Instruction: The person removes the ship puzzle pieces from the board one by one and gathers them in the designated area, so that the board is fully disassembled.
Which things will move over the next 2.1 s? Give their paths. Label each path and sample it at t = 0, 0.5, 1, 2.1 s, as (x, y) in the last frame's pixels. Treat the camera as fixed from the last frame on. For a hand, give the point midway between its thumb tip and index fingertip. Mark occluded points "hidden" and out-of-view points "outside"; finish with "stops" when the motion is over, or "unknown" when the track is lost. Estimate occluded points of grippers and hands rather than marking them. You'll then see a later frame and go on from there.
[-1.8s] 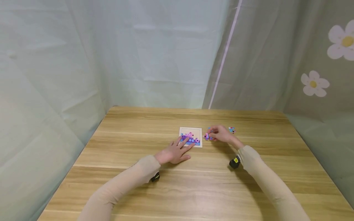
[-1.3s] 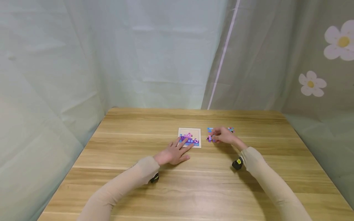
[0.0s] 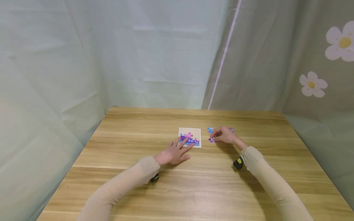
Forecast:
right hand: (206, 139) (204, 136) (198, 134) (186, 135)

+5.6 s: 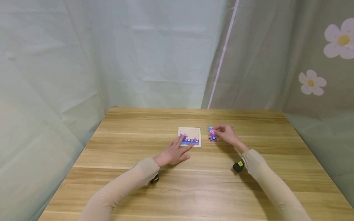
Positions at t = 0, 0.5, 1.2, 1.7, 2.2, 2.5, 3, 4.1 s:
pink ship cabin puzzle piece: (213, 134) (218, 135) (223, 137) stops
right hand: (208, 132) (214, 134) (218, 136) (218, 135) (212, 132) (206, 130) (198, 131) (186, 135)

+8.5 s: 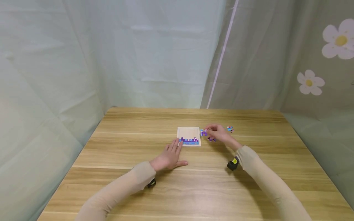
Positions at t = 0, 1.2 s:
blue and purple edge puzzle piece: (205, 133) (219, 135)
right hand: (200, 131) (215, 132)

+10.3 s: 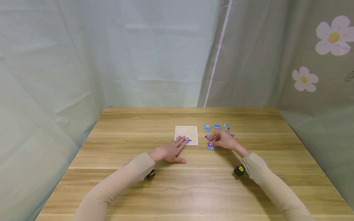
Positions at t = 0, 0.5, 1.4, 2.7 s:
right hand: (205, 143) (205, 144) (198, 140) (182, 141)

